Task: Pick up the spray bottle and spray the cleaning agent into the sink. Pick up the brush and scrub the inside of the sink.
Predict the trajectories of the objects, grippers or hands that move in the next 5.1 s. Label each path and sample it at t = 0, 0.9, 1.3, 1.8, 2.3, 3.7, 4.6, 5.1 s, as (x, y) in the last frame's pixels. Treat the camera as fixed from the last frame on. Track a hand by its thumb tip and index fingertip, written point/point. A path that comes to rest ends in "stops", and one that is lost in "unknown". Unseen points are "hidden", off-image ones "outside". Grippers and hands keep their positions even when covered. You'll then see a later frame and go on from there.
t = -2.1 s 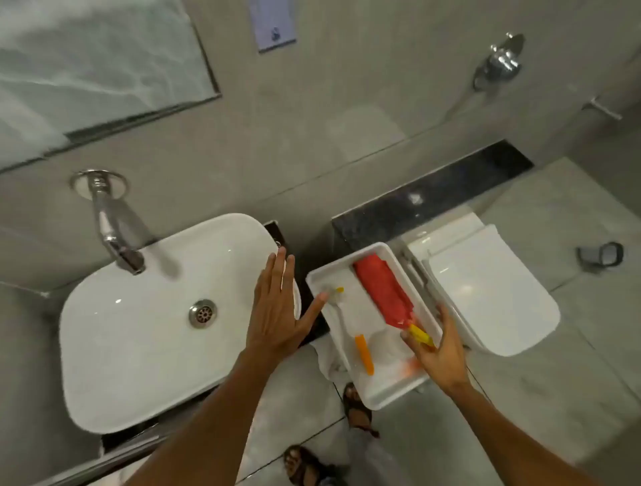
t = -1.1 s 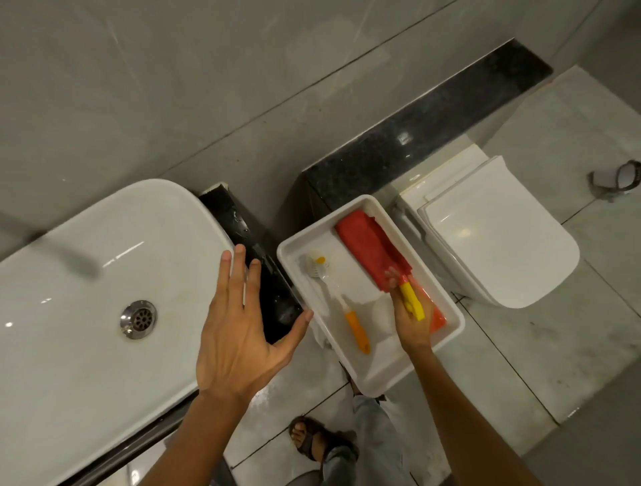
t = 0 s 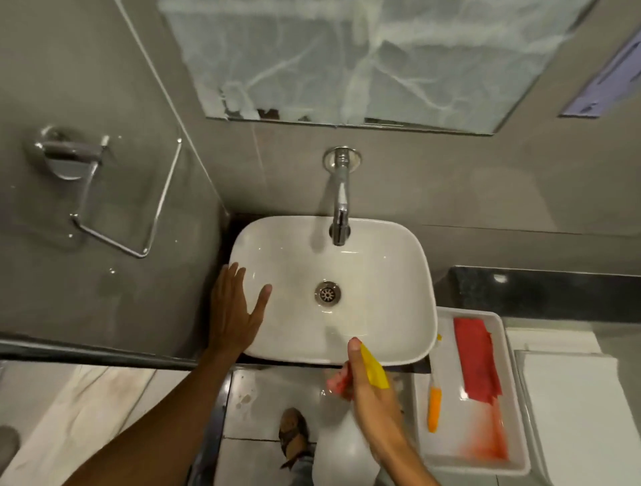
white spray bottle with yellow and red trigger head: (348, 441) (361, 409) (330, 464) (309, 420) (353, 377) (477, 434) (486, 435) (492, 440)
left hand: (267, 288)/(244, 269) (262, 286)/(244, 267) (259, 285)/(243, 267) (257, 286)/(242, 268) (256, 286)/(242, 267) (402, 343)/(381, 307) (463, 348)/(450, 307) (464, 350)/(450, 306)
right hand: (357, 342)/(339, 377) (394, 326)/(377, 344) (342, 362)/(335, 372) (299, 321)/(290, 345) (356, 295)/(356, 289) (498, 386)/(495, 378) (489, 426)/(502, 427) (429, 403)/(441, 403)

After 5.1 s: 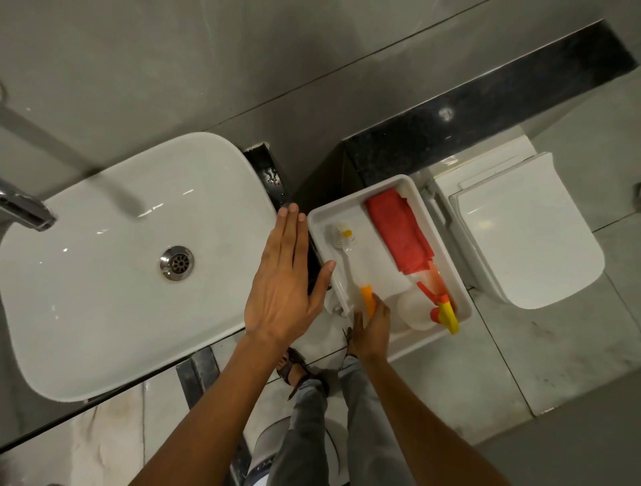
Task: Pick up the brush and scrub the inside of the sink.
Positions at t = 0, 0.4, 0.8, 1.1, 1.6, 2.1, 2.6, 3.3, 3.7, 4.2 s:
white scrub brush with orange handle: (357, 276) (365, 275) (353, 277) (224, 257) (130, 310) (228, 237) (108, 334) (93, 311) (239, 300) (110, 256)
left hand: (329, 260)/(295, 214) (330, 262)/(295, 215) (135, 287)/(107, 261) (33, 312)/(14, 297) (25, 310)/(11, 296) (23, 311)/(12, 295) (19, 316)/(17, 299) (9, 315)/(12, 299) stops
right hand: (355, 309)/(370, 300) (371, 305)/(385, 295) (356, 298)/(353, 320) (195, 312)/(216, 332) (111, 337)/(144, 328) (216, 268)/(241, 264) (86, 366)/(124, 358) (78, 344)/(112, 330) (231, 337)/(255, 335) (93, 284)/(125, 276)

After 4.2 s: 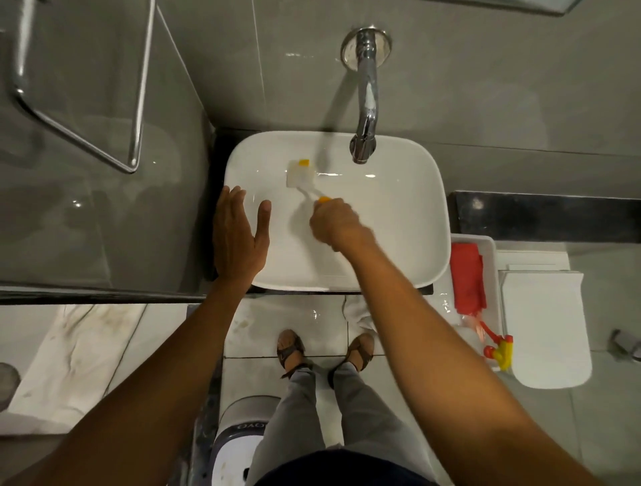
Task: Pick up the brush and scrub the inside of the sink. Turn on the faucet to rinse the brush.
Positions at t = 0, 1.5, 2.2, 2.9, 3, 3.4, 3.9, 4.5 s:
white scrub brush with orange handle: (314, 194) (318, 276) (353, 252) (371, 259) (370, 257) (365, 260) (367, 253) (372, 254)
left hand: (264, 202)/(240, 190) (264, 207)/(245, 197) (397, 142)/(345, 165) (381, 150)/(355, 157) (374, 154)/(350, 161) stops
right hand: (323, 210)/(328, 214) (332, 307)/(330, 303) (350, 269)/(355, 284) (368, 277)/(373, 294) (368, 275)/(371, 289) (364, 275)/(368, 292) (373, 261)/(361, 288) (380, 266)/(377, 295)

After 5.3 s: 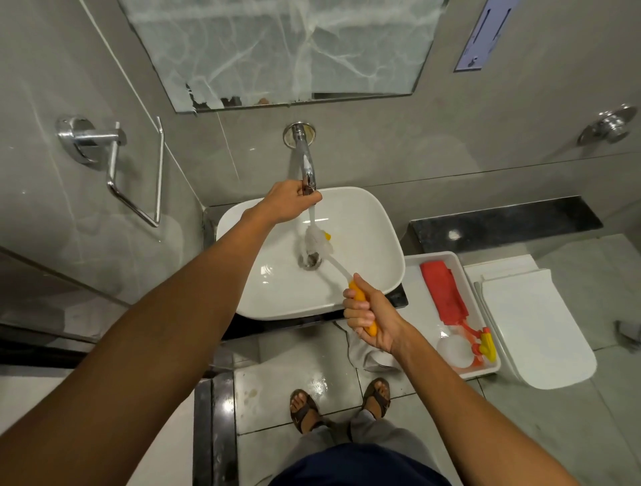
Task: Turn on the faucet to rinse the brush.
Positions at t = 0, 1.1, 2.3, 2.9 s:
white scrub brush with orange handle: (342, 271) (340, 271) (450, 267) (418, 304)
left hand: (317, 194)/(308, 204) (318, 194)/(307, 196) (410, 236)/(388, 229) (425, 262)/(402, 230)
right hand: (353, 277)/(354, 297) (347, 282)/(354, 307) (459, 284)/(452, 311) (419, 313)/(416, 325)

